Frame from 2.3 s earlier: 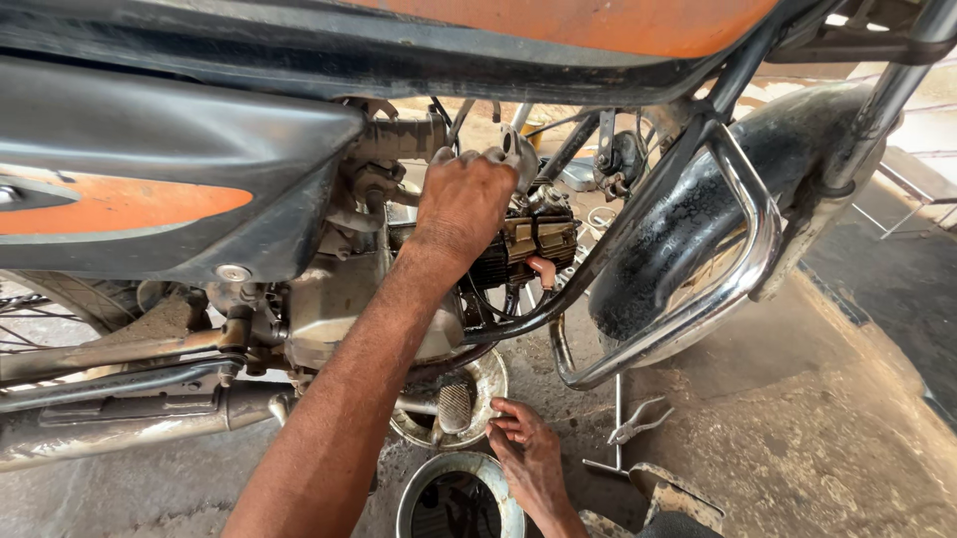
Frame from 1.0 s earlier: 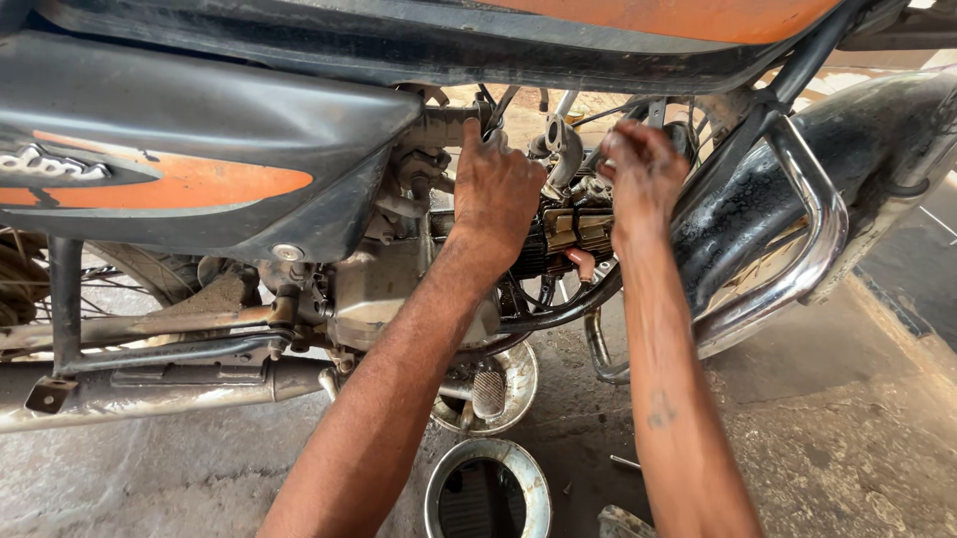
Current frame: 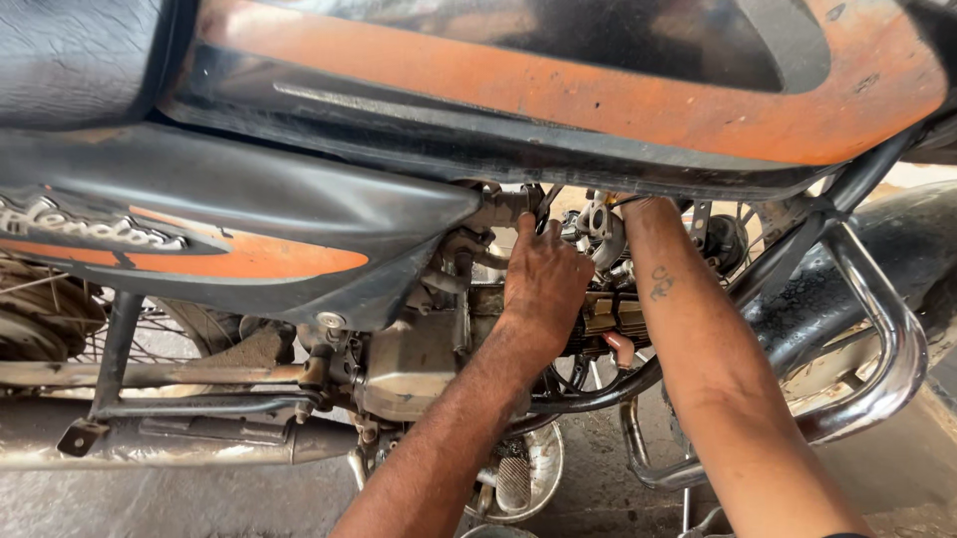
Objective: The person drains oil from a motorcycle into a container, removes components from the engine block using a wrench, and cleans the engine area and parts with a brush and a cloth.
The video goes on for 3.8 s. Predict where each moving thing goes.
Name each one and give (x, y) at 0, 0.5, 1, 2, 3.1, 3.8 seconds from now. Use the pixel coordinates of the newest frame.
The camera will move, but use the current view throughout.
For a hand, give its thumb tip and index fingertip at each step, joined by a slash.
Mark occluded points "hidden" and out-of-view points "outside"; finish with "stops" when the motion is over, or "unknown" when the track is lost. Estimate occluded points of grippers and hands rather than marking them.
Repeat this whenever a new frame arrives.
left hand: (546, 307)/(563, 291) (543, 313)/(561, 292) (538, 311)/(560, 290) (546, 312)/(559, 292) (554, 305)/(568, 270) (549, 306)/(564, 274)

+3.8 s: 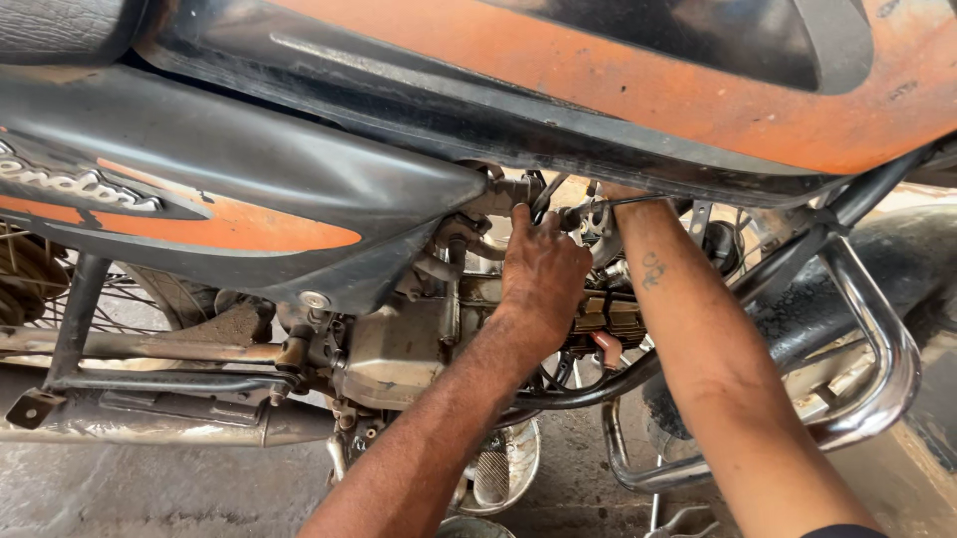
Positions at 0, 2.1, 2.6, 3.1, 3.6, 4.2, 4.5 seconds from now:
wooden-handled paintbrush: hidden (448, 442) (448, 442) (496, 446) (544, 451) (535, 339) (560, 243)
shallow metal pan of cleaning fluid: (484, 460) (472, 418) (439, 437) stops
left hand: (547, 304)/(565, 273) (460, 331)/(455, 321) (327, 421)/(326, 413) (435, 453)/(417, 428) (430, 454)/(418, 442) (426, 454)/(412, 444) (427, 453)/(411, 437)
right hand: (608, 109)/(612, 110) (508, 434)/(510, 421) (463, 451)/(457, 433) (439, 442)/(447, 433) (573, 455)/(567, 456) (586, 332)/(572, 324) (603, 259)/(599, 242)

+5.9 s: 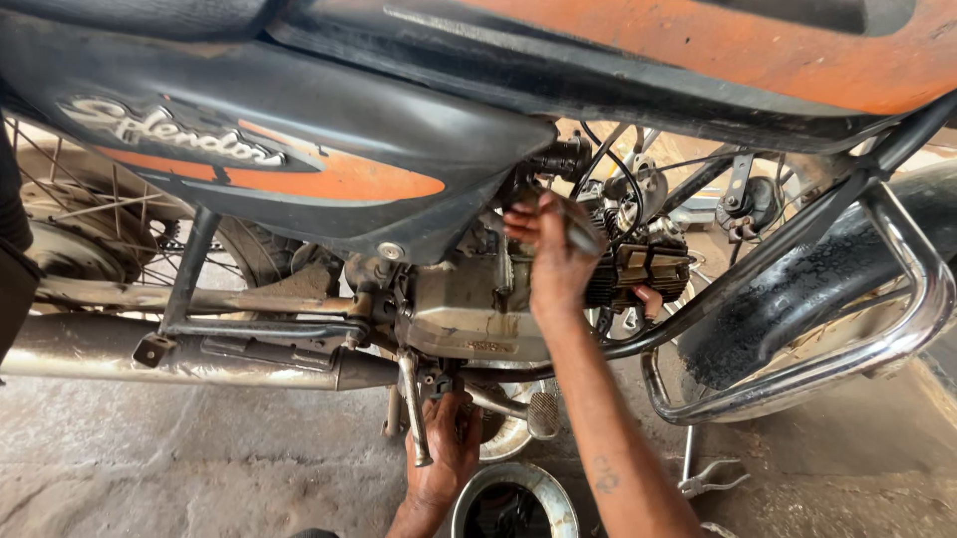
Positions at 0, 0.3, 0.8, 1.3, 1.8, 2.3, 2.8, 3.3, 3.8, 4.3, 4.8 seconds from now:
wooden-handled paintbrush: (559, 220) (608, 199) (631, 300) (564, 407) (515, 412) (635, 416) (538, 202) (561, 177) (578, 200) (568, 236) (492, 277)
left hand: (474, 412)/(467, 398) (477, 411)/(469, 403) (463, 384)/(450, 367) (454, 371)/(455, 374) (456, 393)/(457, 391) (465, 389)/(458, 380) stops
right hand: (551, 198)/(535, 196) (605, 187)/(594, 187) (698, 299)/(673, 285) (580, 412)/(577, 406) (518, 400)/(516, 404) (684, 450)/(660, 446) (520, 211)/(521, 192) (536, 198)/(527, 183) (606, 189)/(594, 188) (599, 226)/(586, 225) (484, 269)/(495, 245)

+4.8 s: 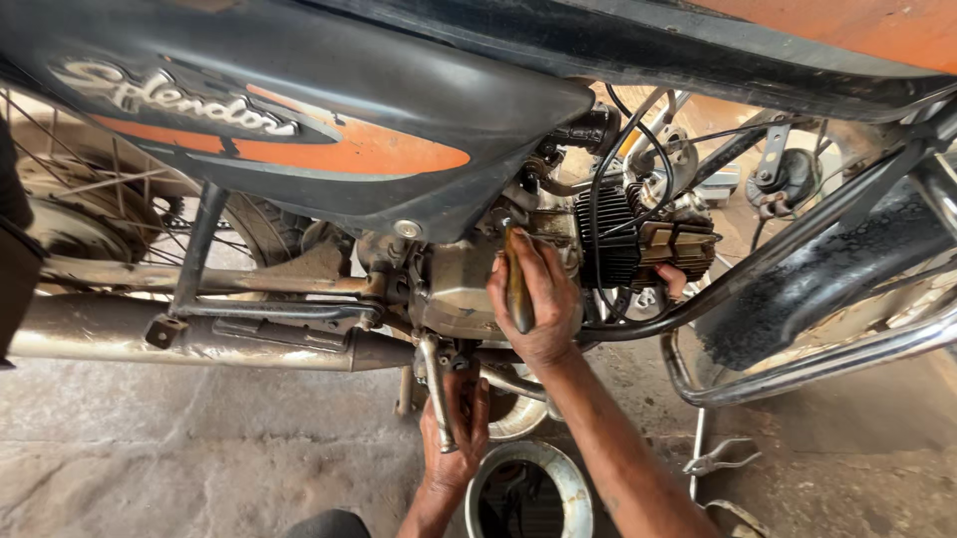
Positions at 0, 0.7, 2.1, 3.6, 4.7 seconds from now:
wooden-handled paintbrush: (514, 269) (543, 280) (501, 393) (591, 195) (611, 249)
shallow metal pan of cleaning fluid: (493, 392) (493, 392) (491, 374) (469, 369) (469, 369)
left hand: (480, 382)/(474, 370) (488, 385)/(478, 375) (444, 415)/(442, 416) (368, 388)/(396, 328) (359, 370)/(384, 311)
right hand: (502, 258)/(515, 233) (546, 269)/(531, 263) (492, 394)/(497, 385) (571, 200)/(569, 196) (635, 254)/(620, 252)

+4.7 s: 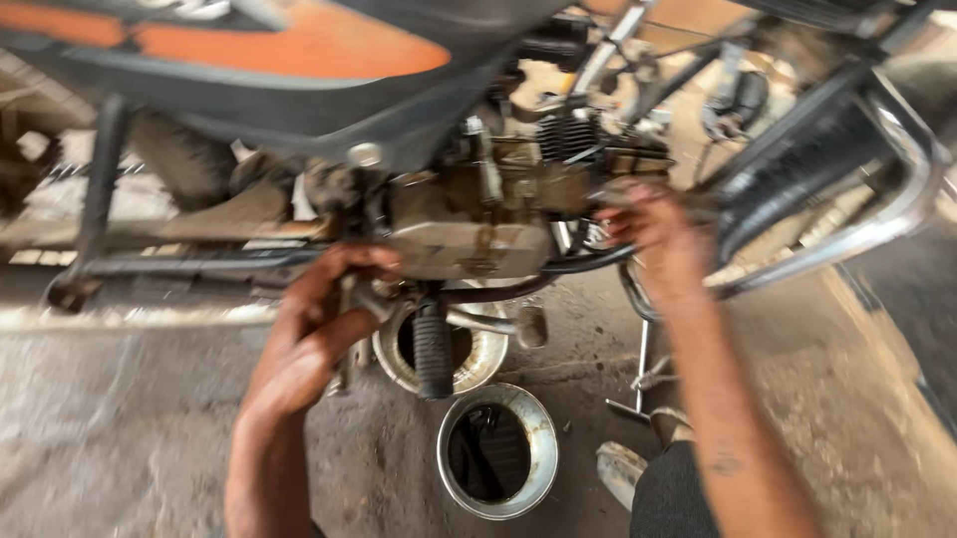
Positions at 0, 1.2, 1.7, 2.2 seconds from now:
wooden-handled paintbrush: (606, 196) (610, 232) (603, 268) (493, 324)
left hand: (371, 326)/(391, 264) (383, 319)/(405, 256) (385, 312)/(404, 260) (385, 302)/(406, 243)
right hand: (630, 199)/(615, 198) (614, 239)/(603, 231) (604, 261)/(598, 254) (498, 319)/(496, 320)

